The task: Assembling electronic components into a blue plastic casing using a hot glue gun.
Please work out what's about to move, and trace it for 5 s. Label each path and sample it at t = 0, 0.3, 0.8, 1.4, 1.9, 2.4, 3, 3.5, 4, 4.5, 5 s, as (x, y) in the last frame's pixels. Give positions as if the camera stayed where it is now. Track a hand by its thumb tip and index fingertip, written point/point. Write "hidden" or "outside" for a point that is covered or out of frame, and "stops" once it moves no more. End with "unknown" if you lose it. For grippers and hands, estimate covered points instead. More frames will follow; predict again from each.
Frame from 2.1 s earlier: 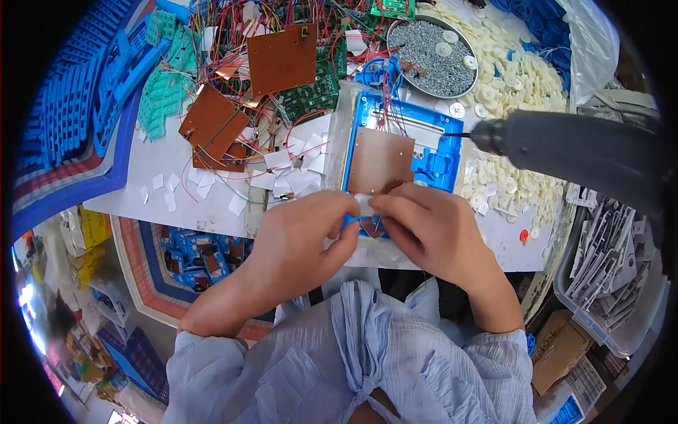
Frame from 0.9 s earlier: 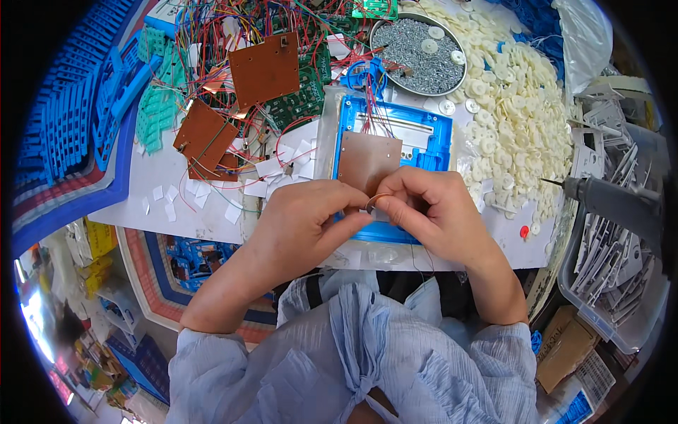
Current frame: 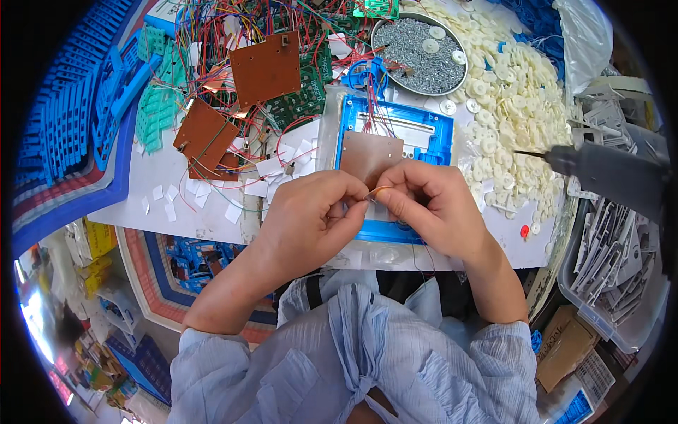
left hand: (359, 211)/(357, 199) (358, 206)/(358, 193) (361, 206)/(360, 195) (361, 205)/(361, 194) (348, 203)/(352, 194) (354, 200)/(356, 192) (366, 210)/(369, 201) (356, 190)/(362, 189) (351, 202)/(358, 194) (352, 213)/(362, 200) (352, 210)/(360, 197)
right hand: (385, 197)/(385, 196) (381, 195)/(382, 195) (384, 194)/(385, 193) (384, 191)/(384, 193) (384, 192)/(384, 191) (384, 193)/(384, 193) (387, 214)/(390, 201) (380, 226)/(374, 215) (383, 228)/(370, 213) stops

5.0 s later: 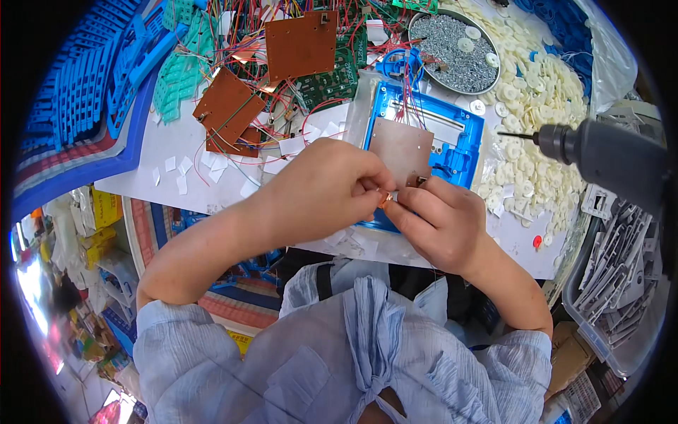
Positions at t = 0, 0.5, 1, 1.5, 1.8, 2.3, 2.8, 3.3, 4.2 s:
small white backing paper: (390, 196) (379, 192) (368, 187) (357, 183) hidden hidden hidden hidden hidden
left hand: (375, 199)/(384, 187) (367, 206)/(374, 197) (370, 205)/(373, 197) (339, 182)/(339, 175) (328, 204)/(324, 186) (353, 162)/(346, 169) (416, 230)/(420, 220) (416, 214)/(428, 211) (409, 244)/(430, 232)
right hand: (406, 221)/(395, 206) (401, 216)/(395, 200) (406, 234)/(396, 199) (406, 245)/(394, 200) (408, 244)/(382, 188) (414, 246)/(386, 198) (434, 242)/(442, 214) (440, 242)/(446, 230) (437, 253)/(439, 240)

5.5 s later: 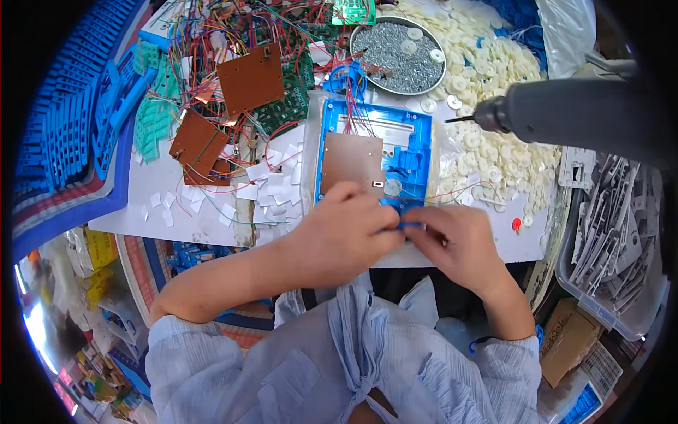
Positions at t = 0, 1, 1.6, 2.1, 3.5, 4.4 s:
left hand: (376, 243)/(396, 236) (358, 114)/(346, 107) (368, 129)/(369, 119) (364, 130)/(366, 114) (325, 130)/(339, 102) (347, 111)/(353, 98)
right hand: (413, 223)/(412, 212) (379, 178)/(364, 171) (406, 142)/(402, 102) (389, 137)/(386, 123) (390, 131)/(389, 120) (378, 105)/(367, 100)

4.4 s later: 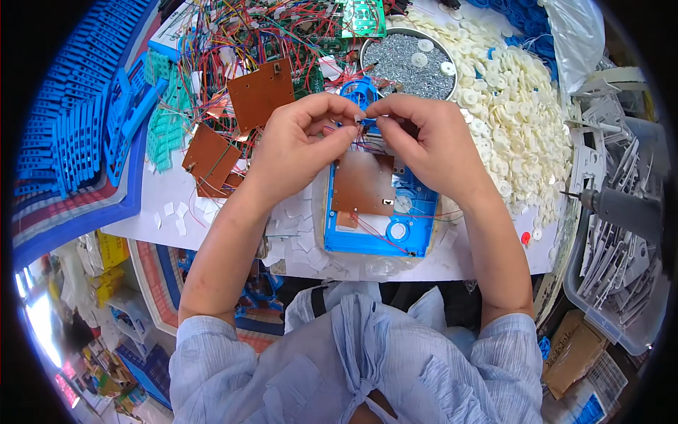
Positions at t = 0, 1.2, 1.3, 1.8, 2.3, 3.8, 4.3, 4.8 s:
left hand: (355, 129)/(360, 115) (374, 127)/(370, 125) (386, 137)/(385, 127) (382, 146)/(391, 133) (390, 154)/(392, 148) (394, 152)/(392, 147) (394, 154)/(391, 148) (391, 155)/(384, 152)
right hand: (385, 122)/(374, 116) (396, 190)/(396, 182) (400, 185)/(405, 177) (405, 177)/(407, 174) (411, 194)/(414, 186) (410, 173)/(415, 166) (414, 181)/(414, 169) (411, 202)/(408, 174)

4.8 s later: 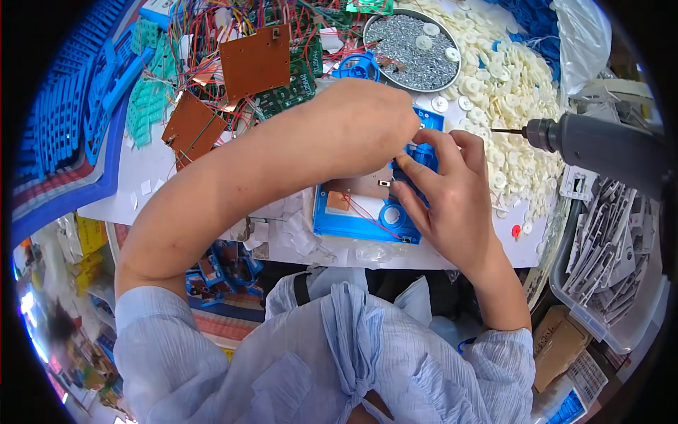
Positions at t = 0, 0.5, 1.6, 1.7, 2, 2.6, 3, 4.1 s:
left hand: (388, 136)/(380, 132) (377, 150)/(378, 137) (365, 121)/(364, 113) (364, 119)/(363, 113) (358, 122)/(362, 116) (354, 162)/(360, 151) (360, 155)/(378, 139) (366, 159)/(387, 136)
right hand: (407, 186)/(406, 156) (412, 182)/(411, 155) (409, 177)/(406, 157) (408, 177)/(405, 157) (398, 161)/(399, 143) (400, 155)/(405, 148) (403, 149)/(409, 136) (400, 172)/(398, 150)

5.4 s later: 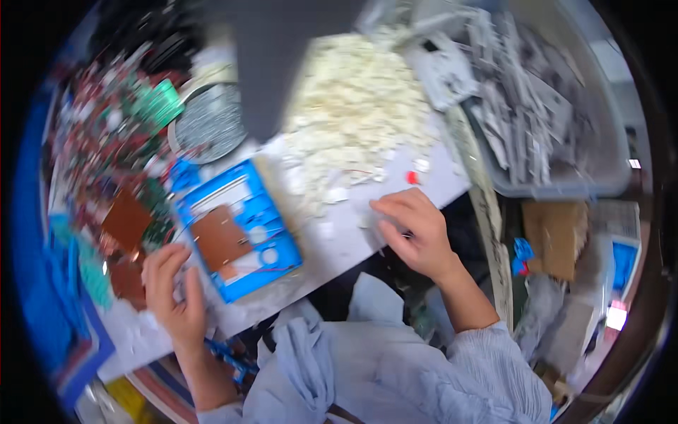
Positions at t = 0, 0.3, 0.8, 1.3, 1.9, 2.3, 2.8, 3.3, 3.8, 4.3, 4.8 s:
left hand: (190, 270)/(185, 253) (196, 281)/(195, 265) (202, 286)/(201, 271) (197, 274)/(197, 260) (204, 268)/(205, 257) (199, 271)/(200, 259) (192, 281)/(192, 269) (211, 277)/(210, 264) (189, 221)/(180, 200) (204, 238)/(194, 232) (233, 259)/(225, 249)
right hand: (388, 223)/(383, 204) (498, 218)/(510, 209) (498, 211)/(517, 204) (518, 225)/(524, 217) (513, 237)/(510, 230) (519, 236)/(516, 229) (512, 218)/(523, 211) (502, 220)/(516, 208) (471, 225)/(477, 202) (220, 218)/(208, 205) (189, 188)/(196, 179)

